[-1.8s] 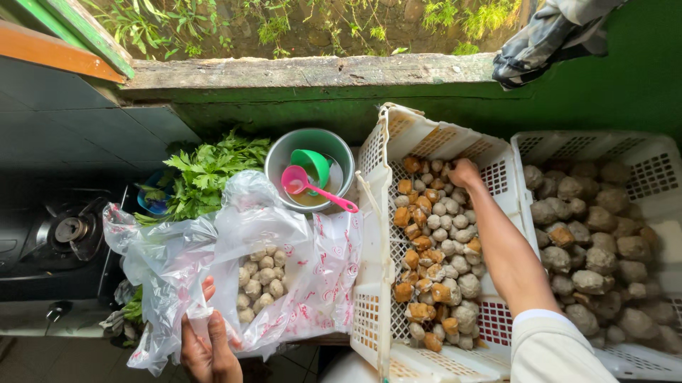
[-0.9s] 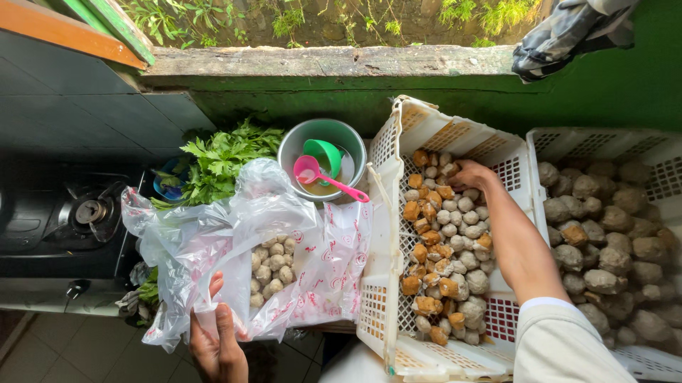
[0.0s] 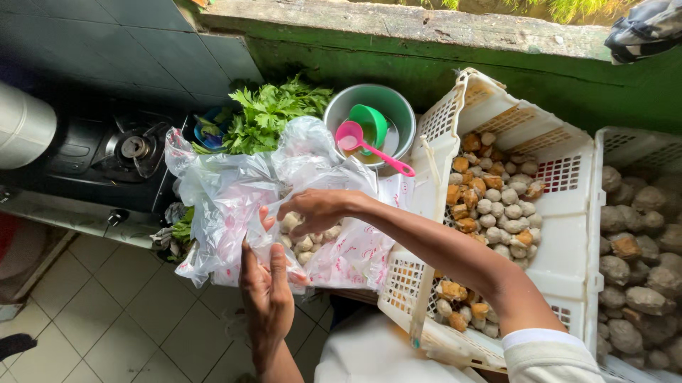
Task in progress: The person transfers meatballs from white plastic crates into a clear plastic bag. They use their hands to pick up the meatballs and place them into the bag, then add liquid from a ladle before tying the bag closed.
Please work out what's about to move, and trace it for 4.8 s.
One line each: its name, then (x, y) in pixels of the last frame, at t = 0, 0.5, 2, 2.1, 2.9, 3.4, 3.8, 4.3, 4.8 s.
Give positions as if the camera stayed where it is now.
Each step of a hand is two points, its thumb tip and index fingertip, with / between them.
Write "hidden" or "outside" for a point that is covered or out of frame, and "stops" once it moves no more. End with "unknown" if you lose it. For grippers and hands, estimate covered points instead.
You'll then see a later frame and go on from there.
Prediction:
clear plastic bag with red print: (311, 239) (303, 230) (306, 229) (299, 228) (296, 234) (321, 212) (296, 212) (314, 210) (319, 205)
left hand: (277, 249)/(263, 217) (265, 248)/(253, 220) (272, 253)/(261, 221) (267, 253)/(258, 220) (261, 251)/(262, 220) (300, 175)/(314, 150) (270, 211)/(278, 182) (277, 230)/(279, 200) (282, 216)/(286, 191)
right hand: (285, 241)/(272, 223) (479, 144)/(477, 145) (436, 180)/(439, 167) (451, 167)/(445, 162) (477, 157)/(468, 157) (492, 238)/(505, 237) (473, 186)/(469, 187) (348, 159)/(341, 145) (498, 216)/(496, 200)

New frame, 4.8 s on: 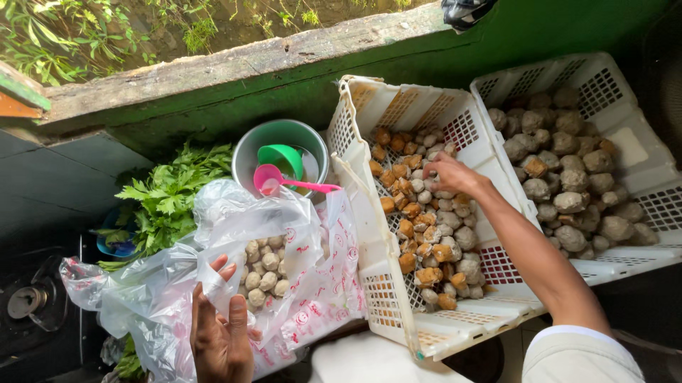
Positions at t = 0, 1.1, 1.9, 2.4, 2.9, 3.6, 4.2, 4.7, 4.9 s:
clear plastic bag with red print: (271, 266) (270, 275) (276, 270) (285, 274) (285, 270) (286, 273) (273, 284) (277, 278) (280, 273)
left hand: (237, 297)/(229, 269) (236, 311)/(223, 279) (239, 320)/(225, 289) (252, 318)/(244, 287) (240, 316)/(229, 288) (246, 312)/(239, 281) (231, 315)/(210, 282) (225, 319)/(216, 287) (230, 316)/(220, 283)
right hand: (433, 190)/(425, 177) (316, 186)/(304, 166) (430, 174)/(426, 166) (351, 220)/(326, 206) (414, 137)/(413, 117) (422, 151)/(412, 142) (280, 248)/(245, 226) (436, 161)/(434, 145) (432, 181)/(437, 163)

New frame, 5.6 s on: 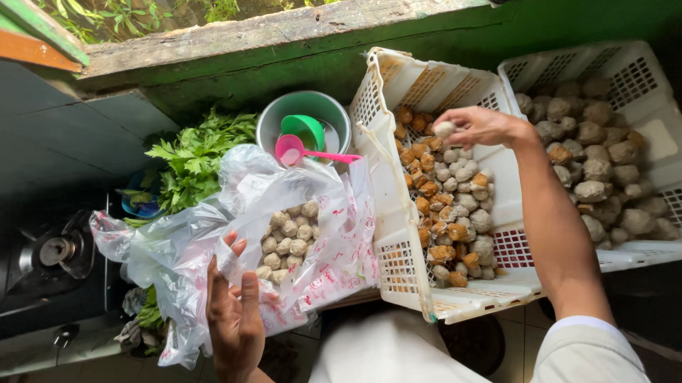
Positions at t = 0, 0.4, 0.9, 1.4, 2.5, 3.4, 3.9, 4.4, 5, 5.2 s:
right hand: (445, 146)/(434, 136) (319, 185)/(295, 156) (451, 180)/(442, 161) (464, 203)/(454, 185) (429, 139)/(425, 126) (446, 155)/(439, 136) (450, 176)/(450, 163) (359, 182)/(342, 172) (445, 101)/(452, 93) (443, 129)/(455, 123)

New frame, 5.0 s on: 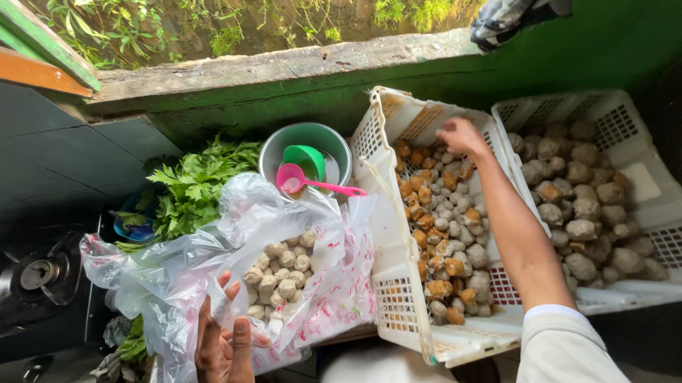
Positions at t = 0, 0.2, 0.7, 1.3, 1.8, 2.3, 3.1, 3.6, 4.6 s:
clear plastic bag with red print: (286, 272) (286, 272) (284, 265) (303, 263) (292, 262) (289, 265) (294, 267) (289, 269) (289, 281)
left hand: (240, 318)/(236, 287) (242, 315)/(236, 286) (247, 300)/(226, 270) (268, 297)/(258, 265) (251, 298)/(244, 271) (256, 296)/(250, 268) (260, 300)/(245, 265) (254, 315)/(239, 276) (259, 319)/(248, 281)
right hand: (436, 133)/(442, 125) (434, 158)/(445, 152) (436, 158)/(439, 156) (329, 201)/(313, 192) (427, 167)/(436, 161) (428, 175)/(420, 163) (371, 196)/(348, 184) (439, 172)/(434, 163) (440, 195)/(435, 190)

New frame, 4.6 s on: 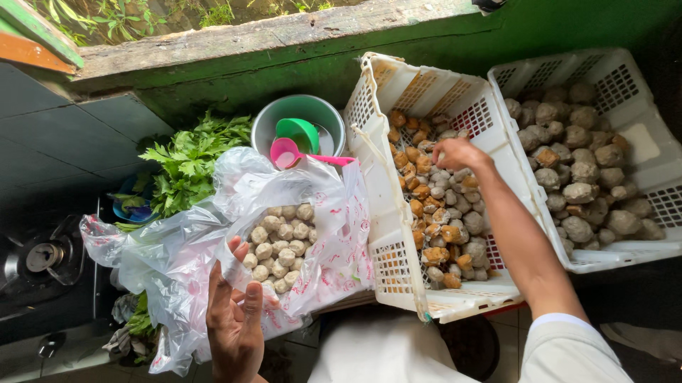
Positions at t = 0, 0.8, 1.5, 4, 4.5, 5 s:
clear plastic bag with red print: (283, 247) (285, 241) (286, 247) hidden hidden (310, 247)
right hand: (438, 168)/(433, 162) (428, 131)/(430, 125) (428, 188)/(432, 181) (570, 226)/(554, 224) (538, 239)/(537, 241) (553, 190)/(536, 187)

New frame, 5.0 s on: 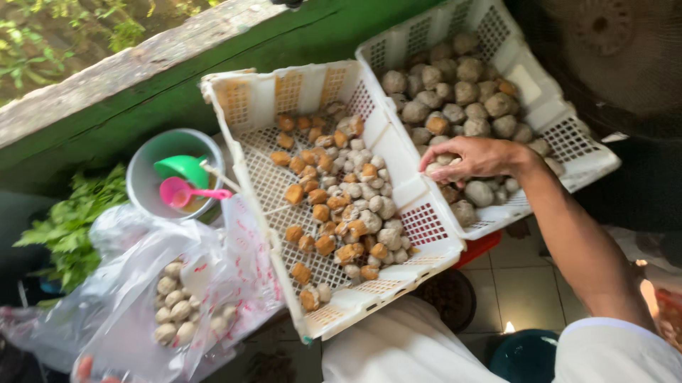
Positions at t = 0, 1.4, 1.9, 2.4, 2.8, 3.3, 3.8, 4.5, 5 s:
clear plastic bag with red print: (183, 303) hidden (420, 227) (386, 234) (384, 220) (387, 214) (398, 222) (396, 216) (399, 211)
right hand: (434, 178)/(424, 175) (469, 181)/(463, 175) (464, 182)/(452, 173) (342, 192)/(334, 181) (491, 149)/(485, 143) (511, 198)/(498, 176) (420, 193)/(406, 193) (520, 186)/(523, 172) (511, 180)/(525, 156)

